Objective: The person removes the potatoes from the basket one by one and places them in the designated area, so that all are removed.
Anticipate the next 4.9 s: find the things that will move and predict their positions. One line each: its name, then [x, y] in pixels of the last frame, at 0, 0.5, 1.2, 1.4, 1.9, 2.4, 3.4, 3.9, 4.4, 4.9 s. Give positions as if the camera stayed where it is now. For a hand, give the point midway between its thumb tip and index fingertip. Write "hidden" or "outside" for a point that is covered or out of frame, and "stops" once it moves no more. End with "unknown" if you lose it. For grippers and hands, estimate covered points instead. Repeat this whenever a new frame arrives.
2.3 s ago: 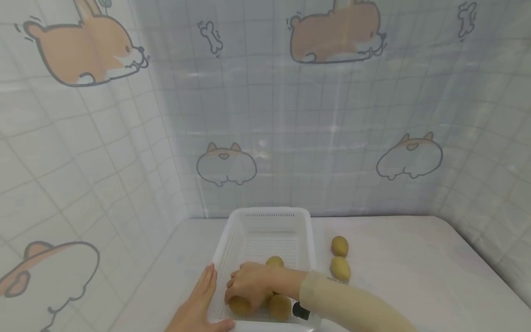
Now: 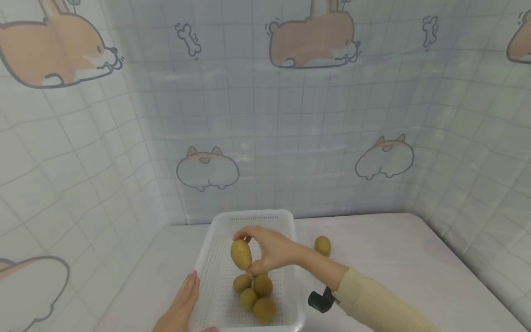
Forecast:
long oval potato: [241, 255] [256, 246] [282, 239] [289, 238] [303, 238] [316, 242] [337, 248] [340, 259] [336, 278] [335, 291]
right hand: [233, 258] [248, 250] [275, 242] [282, 242] [295, 242] [308, 245] [329, 253] [333, 263] [330, 281] [330, 295]

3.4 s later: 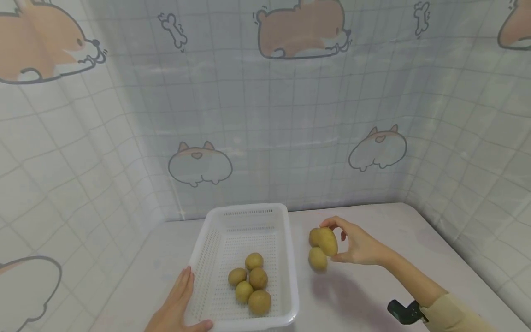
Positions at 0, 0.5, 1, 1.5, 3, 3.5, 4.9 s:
long oval potato: [328, 242] [331, 251] [328, 270] [327, 282] stops
right hand: [321, 246] [325, 256] [323, 273] [323, 287] [321, 255] [306, 246] [251, 249]

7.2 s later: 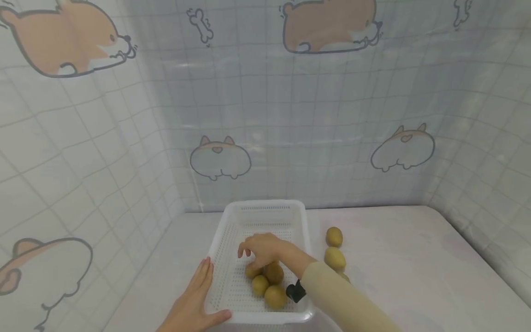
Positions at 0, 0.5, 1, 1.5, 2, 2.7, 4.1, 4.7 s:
brownish oval potato: [252, 270] [253, 270] [246, 265] [235, 245] [251, 234] [273, 223] [318, 218] [336, 226]
right hand: [236, 267] [244, 274] [238, 269] [227, 250] [243, 237] [266, 226] [311, 220] [331, 230]

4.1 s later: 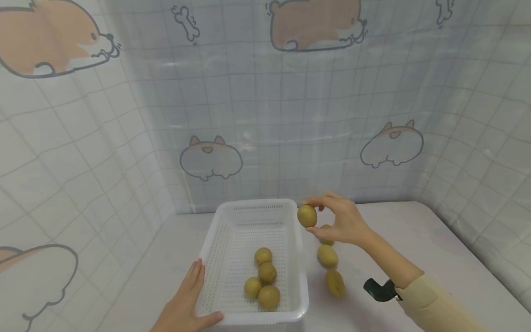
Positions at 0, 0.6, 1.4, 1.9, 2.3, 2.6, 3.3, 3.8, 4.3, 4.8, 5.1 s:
brownish oval potato: [307, 216] [325, 223] [344, 248] [341, 273] [343, 299] [343, 305] stops
right hand: [301, 218] [320, 227] [339, 251] [337, 277] [338, 305] [336, 311] [337, 310] [334, 283] [318, 273] [298, 265] [287, 265]

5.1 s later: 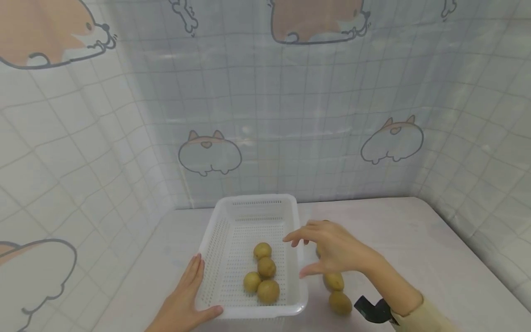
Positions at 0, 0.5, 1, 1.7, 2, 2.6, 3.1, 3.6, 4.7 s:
small round yellow potato: [252, 281] [252, 281] [252, 281] [252, 281] [252, 281] [252, 281] [250, 283] [244, 276] [233, 225]
right hand: [286, 261] [265, 259] [244, 255] [226, 250] [228, 250] [228, 271] [241, 287] [236, 281] [224, 228]

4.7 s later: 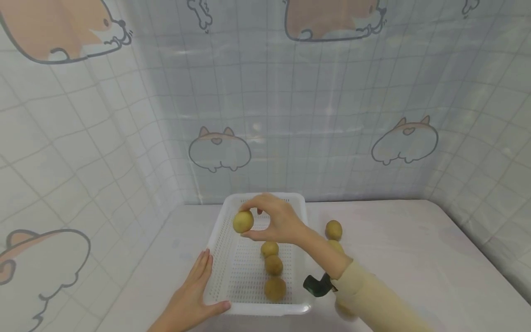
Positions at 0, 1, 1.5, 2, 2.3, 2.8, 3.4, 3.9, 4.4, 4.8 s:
small round yellow potato: [243, 221] [269, 211] [289, 208] [308, 210] [320, 208] [342, 206] [359, 206] [361, 211] [357, 219] [354, 225]
right hand: [234, 225] [261, 215] [282, 211] [302, 214] [314, 212] [337, 209] [354, 209] [358, 214] [351, 223] [349, 228]

